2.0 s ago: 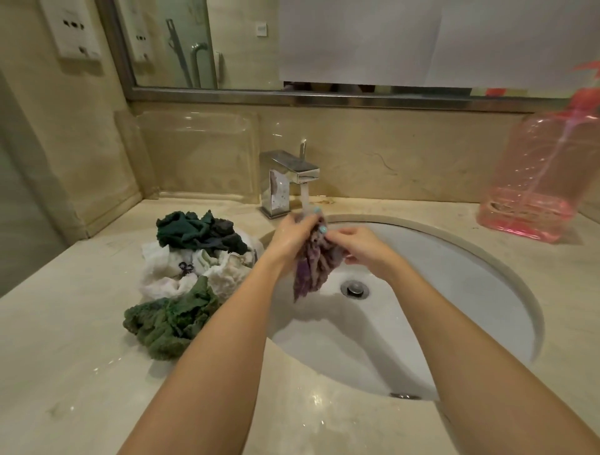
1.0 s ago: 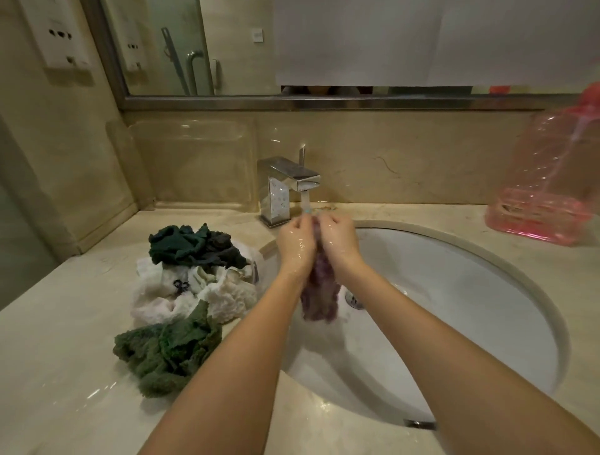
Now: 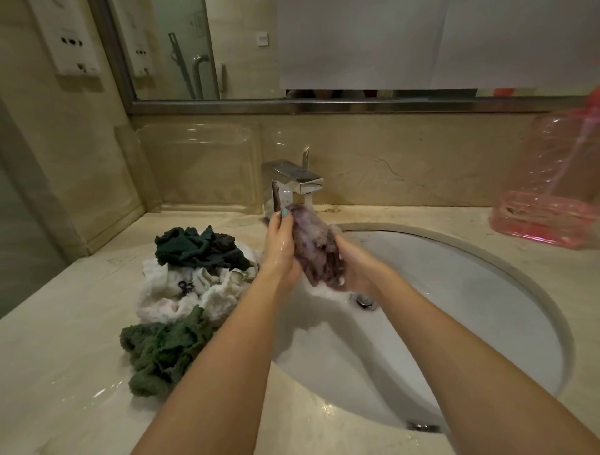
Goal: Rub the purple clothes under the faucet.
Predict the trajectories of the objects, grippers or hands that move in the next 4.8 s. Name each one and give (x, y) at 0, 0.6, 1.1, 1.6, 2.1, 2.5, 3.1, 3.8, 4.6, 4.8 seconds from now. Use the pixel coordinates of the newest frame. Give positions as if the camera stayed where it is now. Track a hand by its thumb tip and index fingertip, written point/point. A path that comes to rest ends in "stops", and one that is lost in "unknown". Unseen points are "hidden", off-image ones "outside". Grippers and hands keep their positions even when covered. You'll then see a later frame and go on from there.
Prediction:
purple patterned cloth: (316, 248) (310, 251) (318, 246) (307, 248) (325, 259) (307, 282) (331, 262) (325, 287) (316, 266) (311, 266)
left hand: (293, 213)/(300, 209) (300, 213)/(310, 227) (305, 218)/(319, 227) (297, 211)/(303, 220) (290, 210)/(293, 220) (278, 214)/(278, 218) (304, 217)/(312, 221) (313, 222)/(325, 231) (301, 211)/(308, 213) (286, 202)/(304, 205)
right hand: (330, 225)/(311, 253) (310, 217)/(309, 230) (319, 218)/(313, 230) (317, 239)/(314, 259) (337, 237)/(337, 228) (337, 261)/(341, 268) (341, 210)/(334, 217) (321, 215)/(318, 232) (321, 262)/(315, 258) (321, 274)/(316, 271)

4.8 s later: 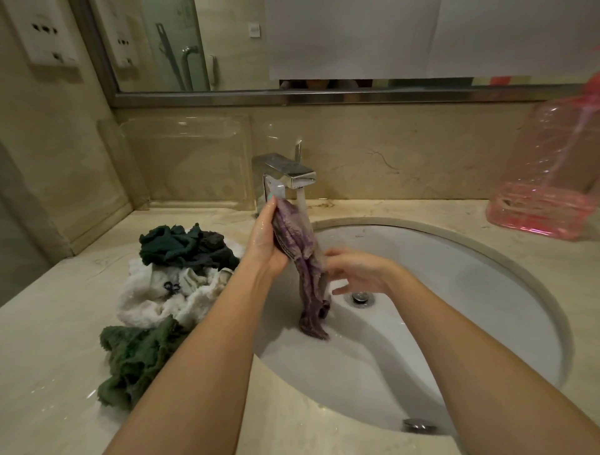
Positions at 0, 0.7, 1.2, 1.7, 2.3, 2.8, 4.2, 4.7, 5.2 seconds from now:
purple patterned cloth: (305, 263) (313, 266) (313, 272) (308, 274) (326, 261) (319, 245) (315, 268) (320, 248) (316, 254)
left hand: (278, 197)/(297, 200) (300, 218)/(307, 221) (293, 215)/(306, 218) (294, 223)/(306, 230) (316, 204)/(318, 226) (288, 203)/(294, 208) (305, 217)/(322, 232) (311, 218)/(315, 228) (296, 206)/(308, 222)
right hand: (315, 270)/(310, 268) (317, 241)/(315, 251) (300, 218)/(295, 227) (307, 219)/(306, 234) (341, 201)/(334, 229) (333, 225)/(330, 237) (319, 217)/(314, 235) (328, 212)/(318, 229) (313, 205)/(296, 221)

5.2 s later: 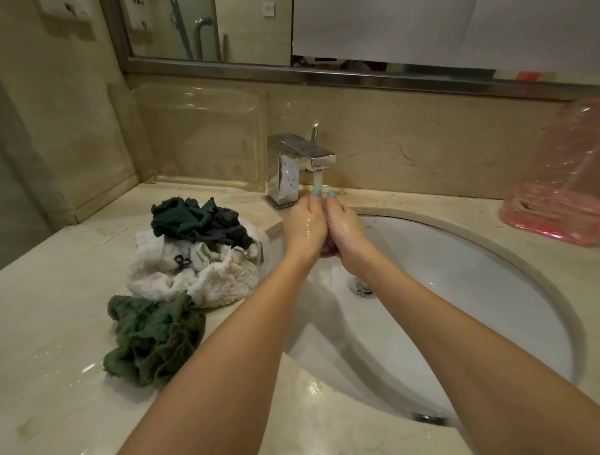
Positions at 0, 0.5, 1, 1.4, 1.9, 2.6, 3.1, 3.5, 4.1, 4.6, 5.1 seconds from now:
purple patterned cloth: (328, 240) (322, 225) (331, 234) (322, 241) (320, 228) (302, 253) (310, 241) (339, 235) (326, 226) (323, 253) (285, 206)
left hand: (312, 189)/(322, 207) (321, 199)/(320, 208) (325, 207)/(325, 215) (318, 188)/(320, 208) (296, 196)/(303, 199) (288, 195)/(306, 210) (297, 194)/(313, 207) (337, 186)/(348, 202) (316, 192)/(307, 198) (316, 216)/(323, 225) (304, 157)/(290, 169)
right hand: (329, 190)/(309, 205) (329, 192)/(317, 203) (371, 185)/(364, 198) (327, 212)/(319, 213) (339, 195)/(331, 195) (299, 206)/(302, 225) (315, 207)/(310, 222) (344, 205)/(332, 216) (334, 200)/(315, 210) (322, 217)/(312, 233) (344, 137)/(336, 154)

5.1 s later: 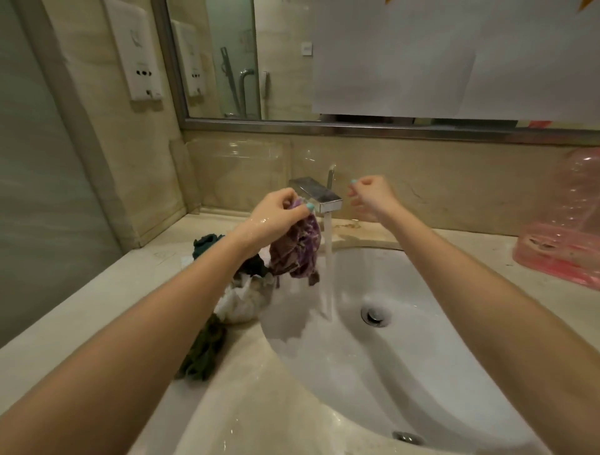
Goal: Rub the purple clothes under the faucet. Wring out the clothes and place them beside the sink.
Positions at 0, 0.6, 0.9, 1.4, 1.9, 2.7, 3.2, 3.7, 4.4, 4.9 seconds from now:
purple patterned cloth: (295, 244) (287, 238) (292, 252) (358, 290) (362, 301) (413, 308) (397, 326) (385, 282) (408, 262) (393, 239)
left hand: (312, 204)/(300, 214) (295, 205)/(287, 210) (306, 214)/(298, 219) (352, 245)/(346, 241) (363, 255)/(357, 241) (368, 197)/(366, 213) (414, 244)/(400, 256) (368, 169)/(365, 185) (428, 124)/(421, 125) (409, 247)/(401, 241)
right hand: (353, 181)/(347, 195) (327, 166)/(326, 175) (352, 183)/(348, 181) (389, 281)/(391, 287) (386, 293)/(378, 288) (417, 293)/(418, 290) (401, 233)/(402, 234) (451, 249)/(448, 254) (432, 142)/(435, 146) (508, 159)/(506, 157)

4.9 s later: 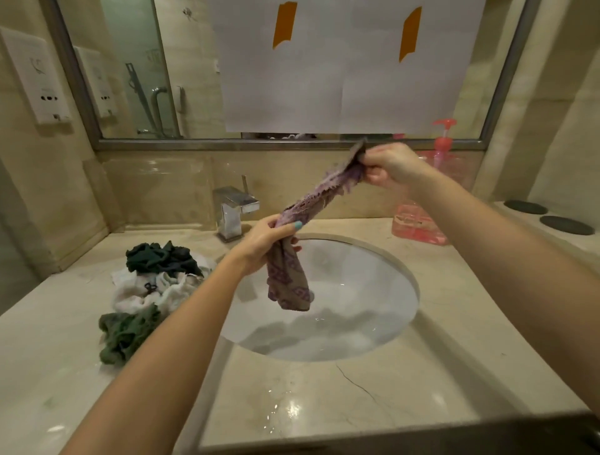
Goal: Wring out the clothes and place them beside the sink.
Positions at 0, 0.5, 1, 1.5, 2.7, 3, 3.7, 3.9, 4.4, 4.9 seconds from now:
purple patterned cloth: (295, 225) (307, 240) (301, 244) (304, 241) (291, 256) (301, 247) (292, 262) (292, 260) (302, 259) (414, 227)
left hand: (306, 228)/(302, 226) (334, 197)/(322, 204) (265, 234)/(262, 241) (297, 227)/(290, 224) (282, 231)/(299, 253) (281, 220)/(288, 231) (289, 239)/(272, 259) (283, 246)/(276, 260) (295, 245)/(298, 267) (403, 219)/(407, 219)
right hand: (358, 162)/(355, 160) (299, 256)/(290, 238) (295, 229)/(301, 237) (303, 209)/(304, 225) (301, 230)/(295, 261) (301, 220)/(285, 233) (299, 236)/(293, 261) (297, 236)/(295, 262) (302, 227)/(313, 258) (418, 213)/(416, 213)

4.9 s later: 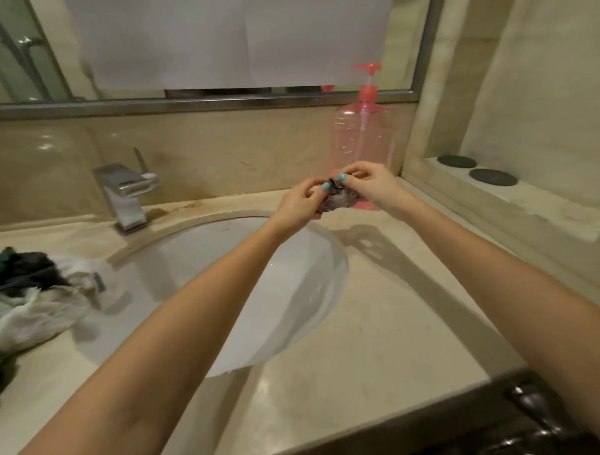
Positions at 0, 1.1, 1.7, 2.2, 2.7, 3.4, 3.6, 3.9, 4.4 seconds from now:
purple patterned cloth: (338, 195) (368, 215) stops
dark teal-green cloth: (26, 272) (26, 272) (28, 256) (189, 241) (190, 230) (189, 229) (191, 219) (194, 206) (199, 237)
left hand: (324, 187)/(331, 186) (45, 234)/(59, 219) outside (168, 154)/(164, 156) (127, 170)/(123, 170) (180, 185)/(171, 165) (210, 218)/(208, 202) (181, 203)/(181, 199) (208, 207)/(204, 197)
right hand: (340, 178)/(340, 179) (87, 237)/(91, 232) (70, 226)/(69, 231) (184, 191)/(192, 186) (241, 195)/(239, 198) (171, 171)/(175, 170) (168, 157)/(168, 150) (231, 200)/(231, 193) (178, 259)/(192, 206)

